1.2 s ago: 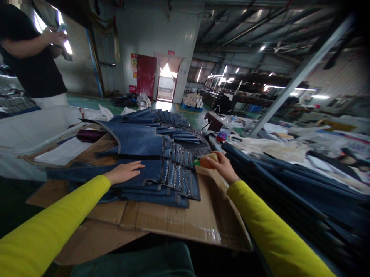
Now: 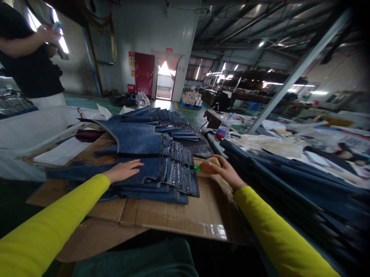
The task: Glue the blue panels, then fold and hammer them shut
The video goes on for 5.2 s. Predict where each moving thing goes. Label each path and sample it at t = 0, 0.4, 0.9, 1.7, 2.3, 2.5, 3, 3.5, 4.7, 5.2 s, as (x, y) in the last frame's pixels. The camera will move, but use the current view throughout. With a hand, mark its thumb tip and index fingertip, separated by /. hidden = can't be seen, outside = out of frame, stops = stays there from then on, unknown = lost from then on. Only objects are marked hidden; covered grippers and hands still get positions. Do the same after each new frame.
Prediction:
amber glue bottle with green nozzle: (208, 166) (210, 174) (213, 185) (212, 180) (208, 170) (207, 166) (205, 161) (201, 150) (206, 146) (210, 155)
right hand: (209, 163)/(210, 157) (214, 171)/(213, 164) (217, 183)/(215, 172) (215, 181)/(215, 170) (209, 171)/(211, 161) (207, 169)/(211, 158) (204, 162)/(208, 152) (199, 151)/(203, 143) (204, 145)/(209, 139) (209, 152)/(210, 146)

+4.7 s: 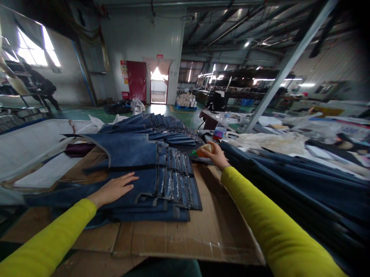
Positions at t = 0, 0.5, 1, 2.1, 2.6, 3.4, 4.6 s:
amber glue bottle with green nozzle: (204, 151) (209, 161) (207, 159) (213, 169) (218, 185) (223, 199) (213, 174)
right hand: (202, 150)/(206, 143) (208, 158)/(208, 150) (207, 157)/(208, 150) (213, 168)/(211, 158) (220, 181)/(215, 170) (229, 202)/(225, 184) (214, 179)/(216, 165)

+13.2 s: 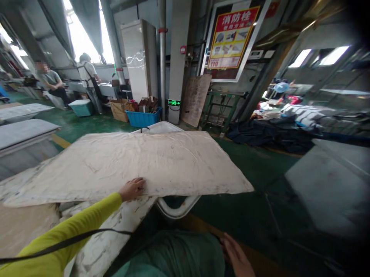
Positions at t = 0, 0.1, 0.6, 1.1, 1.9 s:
left hand: (144, 191)/(146, 182) (146, 195)/(150, 184) (160, 196)/(168, 183) (136, 196)/(150, 183) (128, 215)/(145, 205)
right hand: (225, 236)/(223, 231) (224, 228)/(222, 225) (210, 183)/(208, 185) (209, 191)/(211, 193) (194, 171)/(194, 171)

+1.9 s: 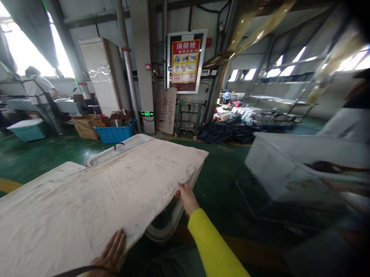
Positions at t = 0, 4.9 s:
left hand: (107, 261)/(128, 238) (283, 181)/(268, 176)
right hand: (174, 182)/(175, 182) outside

